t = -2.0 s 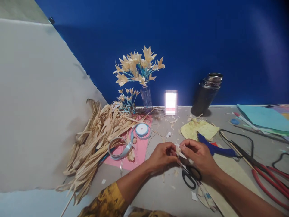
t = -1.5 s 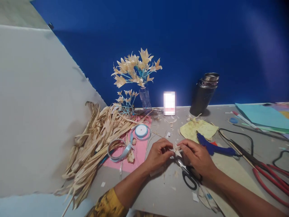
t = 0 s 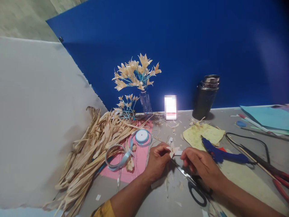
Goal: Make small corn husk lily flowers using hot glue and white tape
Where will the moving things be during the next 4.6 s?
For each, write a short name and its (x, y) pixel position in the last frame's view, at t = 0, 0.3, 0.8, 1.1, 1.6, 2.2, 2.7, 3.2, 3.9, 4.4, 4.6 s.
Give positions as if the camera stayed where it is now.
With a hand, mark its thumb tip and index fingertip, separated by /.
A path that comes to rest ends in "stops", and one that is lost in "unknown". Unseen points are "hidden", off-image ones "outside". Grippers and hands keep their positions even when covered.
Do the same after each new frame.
small corn husk lily flower: (174, 151) (178, 156) (179, 155) (179, 156) (179, 154) (179, 156) (178, 157) (179, 156) (179, 157) (166, 148) (179, 153)
left hand: (176, 153)/(174, 155) (181, 160)/(180, 160) (174, 154)/(176, 154) (176, 158)/(178, 160) (177, 159)/(177, 160) (182, 167)/(179, 167) (178, 162)/(180, 167) (179, 160)/(177, 168) (179, 157)/(182, 162) (169, 146)/(167, 160) (176, 155)/(175, 155)
right hand: (184, 150)/(182, 162) (182, 154)/(185, 164) (184, 149)/(186, 161) (184, 150)/(184, 157) (183, 156)/(182, 157) (186, 156)/(185, 159) (185, 158)/(182, 161) (184, 159)/(180, 163) (182, 152)/(185, 159) (185, 147)/(193, 158) (183, 148)/(189, 159)

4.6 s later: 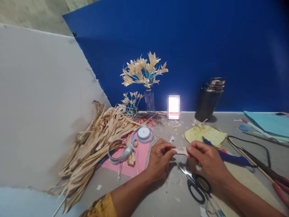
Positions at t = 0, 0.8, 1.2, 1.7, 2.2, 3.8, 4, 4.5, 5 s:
small corn husk lily flower: (180, 149) (163, 135) (149, 125) (150, 126) (146, 125) stops
narrow corn husk strip: (167, 183) (167, 183) (167, 183) (167, 183) (167, 183) (167, 183) (159, 176) (159, 171) (160, 169)
left hand: (177, 151)/(176, 152) (168, 139)/(163, 144) (156, 130)/(150, 133) (156, 130)/(150, 134) (152, 127)/(148, 134) (153, 127)/(148, 133) (153, 127)/(147, 133) (151, 126)/(146, 132) (152, 127)/(148, 133)
right hand: (184, 145)/(190, 156) (192, 141)/(193, 150) (183, 154)/(183, 159) (161, 164)/(162, 165) (161, 161)/(161, 161) (167, 161)/(167, 162) (157, 162)/(157, 162) (163, 154)/(162, 155) (165, 155)/(163, 157)

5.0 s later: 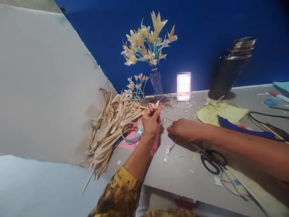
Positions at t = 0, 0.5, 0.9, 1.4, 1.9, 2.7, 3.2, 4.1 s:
small corn husk lily flower: (156, 105) (154, 106) (151, 105) (168, 117) (187, 128) (182, 120) (169, 112) (170, 113)
thin wire stem: hidden hidden hidden (200, 122) (199, 114) hidden hidden hidden
narrow corn husk strip: (172, 146) (175, 146) (174, 146) (176, 135) stops
left hand: (162, 107)/(157, 114) (161, 107)/(156, 114) (157, 106)/(153, 112) (173, 116)/(172, 118) (189, 128)/(189, 133) (186, 125)/(181, 126) (173, 116)/(173, 117) (175, 117)/(175, 118)
right hand: (175, 134)/(174, 137) (174, 135)/(173, 137) (172, 132)/(169, 133) (195, 114)/(186, 117) (192, 121)/(192, 125) (196, 113)/(189, 123) (184, 131)/(177, 136) (184, 132)/(181, 143)

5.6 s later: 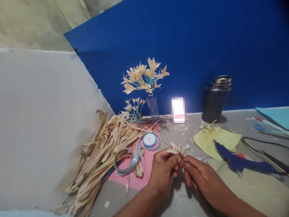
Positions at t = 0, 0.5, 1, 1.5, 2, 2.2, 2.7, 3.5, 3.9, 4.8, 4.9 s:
small corn husk lily flower: (175, 149) (182, 154) (177, 152) (173, 149) (172, 148) (167, 145) stops
left hand: (184, 155)/(182, 153) (187, 160)/(184, 166) (184, 157)/(177, 163) (181, 155)/(173, 158) (179, 155)/(172, 157) (175, 151)/(169, 155) (174, 154)/(175, 151) (173, 153)/(174, 151) (172, 151)/(174, 150) (174, 154)/(178, 152) (174, 154)/(179, 153)
right hand: (182, 162)/(184, 179) (182, 165)/(183, 175) (181, 170)/(182, 174) (182, 173)/(182, 179) (182, 174)/(183, 181) (181, 176)/(182, 182) (187, 170)/(180, 169) stops

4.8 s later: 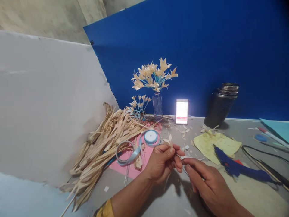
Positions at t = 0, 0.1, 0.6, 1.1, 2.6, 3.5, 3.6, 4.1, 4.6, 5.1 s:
small corn husk lily flower: (169, 142) (169, 141) (170, 145) (172, 146) (180, 158) (187, 161) (185, 160) (185, 159) (180, 150) (182, 154)
left hand: (175, 149)/(179, 149) (176, 149)/(179, 149) (177, 152)/(182, 155) (178, 152)/(185, 150) (189, 164)/(197, 174) (183, 164)/(193, 175) (185, 163)/(190, 178) (185, 163)/(190, 171) (184, 158)/(184, 173) (178, 158)/(185, 168)
right hand: (185, 166)/(178, 165) (185, 166)/(179, 167) (186, 170)/(179, 172) (187, 165)/(184, 171) (189, 167)/(184, 170) (188, 164)/(186, 168) (188, 166)/(186, 170) (183, 165)/(185, 177) (183, 164)/(183, 169) (185, 160)/(184, 167)

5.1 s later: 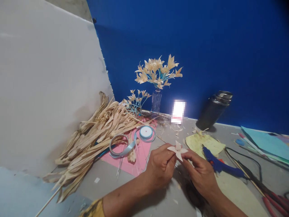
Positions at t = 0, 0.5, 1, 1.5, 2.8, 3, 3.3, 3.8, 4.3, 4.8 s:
small corn husk lily flower: (178, 151) (176, 142) (178, 147) (175, 153) (170, 142) (171, 143) (170, 143) (174, 151) (175, 151) (175, 144)
left hand: (174, 154)/(180, 163) (178, 148)/(177, 149) (184, 154)/(180, 156) (187, 158)/(182, 160) (179, 151)/(176, 152) (179, 151)/(179, 160) (182, 152)/(179, 150) (181, 153)/(179, 162) (182, 155)/(181, 163) (185, 158)/(182, 154)
right hand: (180, 156)/(178, 162) (184, 156)/(182, 161) (183, 156)/(181, 160) (185, 159)/(182, 160) (185, 158)/(181, 157) (184, 159)/(181, 159) (185, 160)/(181, 159) (184, 162)/(180, 162) (185, 162)/(180, 163) (186, 160)/(182, 159)

